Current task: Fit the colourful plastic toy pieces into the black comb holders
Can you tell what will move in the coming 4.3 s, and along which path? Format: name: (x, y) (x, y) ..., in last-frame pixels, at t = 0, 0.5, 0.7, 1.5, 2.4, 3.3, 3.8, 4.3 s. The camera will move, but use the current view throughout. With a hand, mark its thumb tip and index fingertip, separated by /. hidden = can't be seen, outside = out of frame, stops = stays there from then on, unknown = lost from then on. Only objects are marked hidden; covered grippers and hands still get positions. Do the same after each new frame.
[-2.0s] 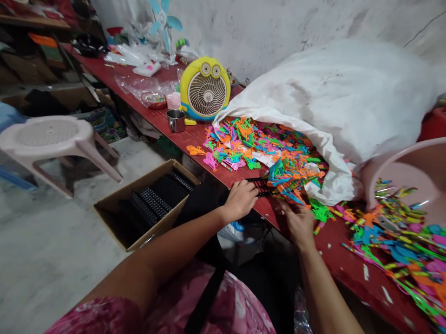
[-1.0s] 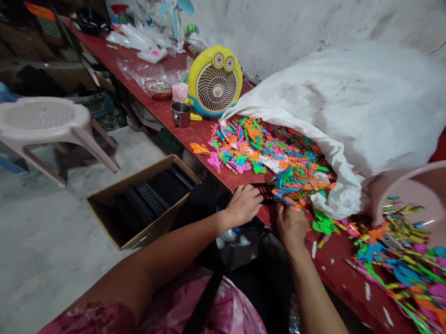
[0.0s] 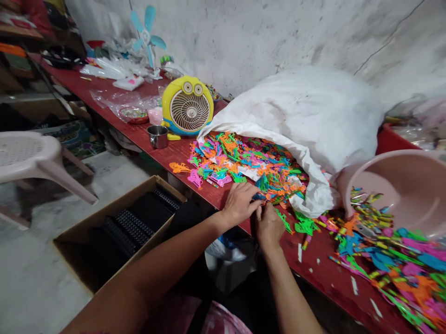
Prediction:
black comb holder with colourful toy pieces: (261, 197) (256, 202) (255, 202) (258, 193) (258, 192) (265, 199) (276, 209) (275, 218)
left hand: (263, 202)/(259, 194) (264, 196)/(258, 195) (264, 196)/(257, 195) (255, 207)/(254, 207) (257, 202)/(256, 204) (261, 220)/(260, 217) (279, 229)/(282, 229) (281, 205)/(287, 187)
right hand: (260, 205)/(263, 209) (259, 203)/(261, 207) (259, 204)/(260, 207) (267, 195)/(262, 183) (266, 197)/(267, 184) (267, 224)/(272, 209) (276, 223)/(284, 207) (281, 222)/(282, 207)

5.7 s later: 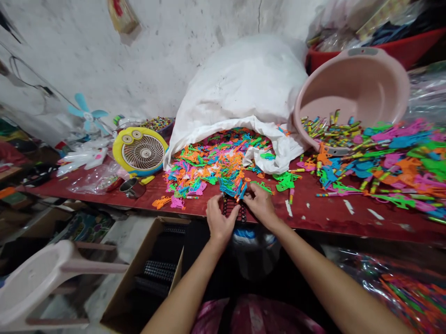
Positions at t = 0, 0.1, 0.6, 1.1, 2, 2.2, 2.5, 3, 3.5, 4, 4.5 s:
black comb holder with colourful toy pieces: (235, 198) (235, 197) (234, 199) (233, 200) (231, 200) (232, 200) (232, 201) (233, 199) (234, 197) (236, 197) (226, 190)
left hand: (237, 205)/(224, 195) (237, 204)/(229, 197) (223, 201)/(221, 195) (223, 197)/(223, 196) (222, 195)/(218, 196) (224, 196)/(222, 196) (224, 196)/(221, 198) (225, 197)/(224, 198) (226, 194)/(225, 196) (228, 210)/(228, 200) (210, 202)/(211, 199)
right hand: (246, 196)/(248, 197) (245, 196)/(246, 196) (244, 198)/(247, 198) (243, 197)/(246, 198) (243, 198)/(246, 198) (243, 198)/(246, 199) (243, 198)/(247, 198) (242, 197)/(245, 198) (242, 196)/(244, 196) (249, 208)/(246, 197) (252, 204)/(247, 196)

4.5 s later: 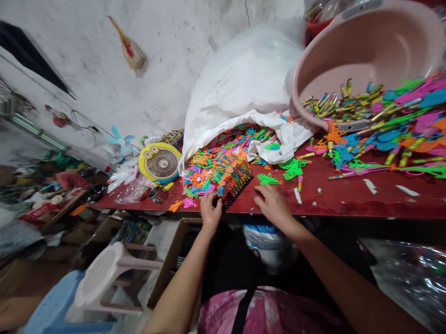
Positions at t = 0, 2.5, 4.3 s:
black comb holder with colourful toy pieces: (233, 186) (240, 191) (250, 190)
small bunch of green toy pieces: (293, 169) (293, 169) (318, 176)
left hand: (220, 199)/(220, 195) (251, 214)/(241, 203) (251, 209)/(253, 199)
right hand: (257, 196)/(252, 189) (261, 194)/(261, 183) (323, 185)/(331, 185)

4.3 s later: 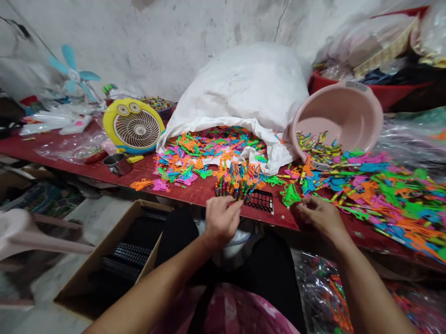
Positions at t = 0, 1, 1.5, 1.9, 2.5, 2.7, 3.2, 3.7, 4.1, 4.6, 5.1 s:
black comb holder with colourful toy pieces: (242, 192) (243, 191) (244, 187) (242, 187) (240, 188) (240, 188) (240, 186) (238, 185) stops
small bunch of green toy pieces: (291, 195) (263, 193) (261, 191) hidden hidden hidden (254, 186) (250, 185) (254, 186) (253, 186) (249, 186)
left hand: (239, 210)/(242, 201) (248, 190)/(249, 174) (248, 192)/(249, 175) (271, 195)/(268, 186) (260, 189)/(262, 182) (258, 191)/(261, 183) (241, 183)/(244, 174) stops
right hand: (295, 204)/(299, 205) (256, 202)/(260, 206) (255, 201)/(255, 202) (255, 201)/(253, 202) (251, 200)/(249, 199) (250, 199)/(249, 201) (249, 197)/(252, 205) (249, 194)/(250, 201) (249, 195)/(251, 202) stops

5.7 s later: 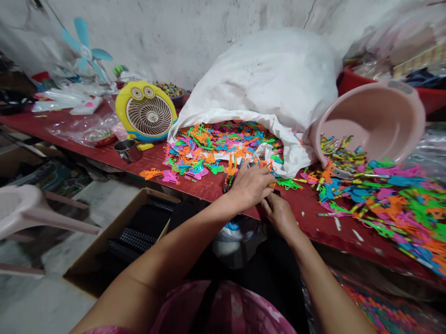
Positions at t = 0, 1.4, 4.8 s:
black comb holder with colourful toy pieces: (251, 186) (239, 191) (238, 183)
left hand: (272, 188)/(274, 183) (242, 205)/(237, 204) (219, 171)/(219, 171)
right hand: (261, 198)/(259, 199) (260, 207)/(255, 201) (246, 188)/(245, 187)

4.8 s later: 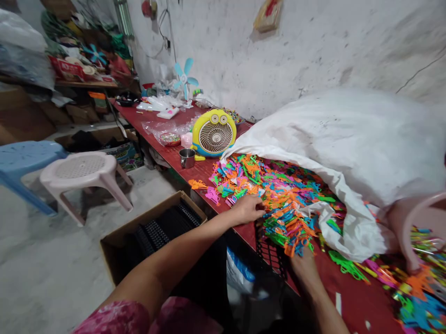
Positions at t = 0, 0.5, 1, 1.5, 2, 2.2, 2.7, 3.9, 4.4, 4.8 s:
black comb holder with colourful toy pieces: (280, 234) (278, 236) (276, 233) (278, 234) (274, 231) (269, 229) (267, 230) (269, 231) (269, 231) (274, 229)
left hand: (264, 213)/(263, 212) (275, 207)/(273, 206) (262, 212)/(263, 208) (259, 225)/(260, 227) (254, 225)/(257, 224) (256, 239)/(258, 236) (253, 238)/(257, 236) (255, 223)/(266, 221) (263, 222)/(266, 222) (259, 225)/(262, 222)
right hand: (287, 244)/(285, 241) (293, 221)/(281, 212) (293, 222)/(282, 214) (293, 224)/(288, 218) unknown

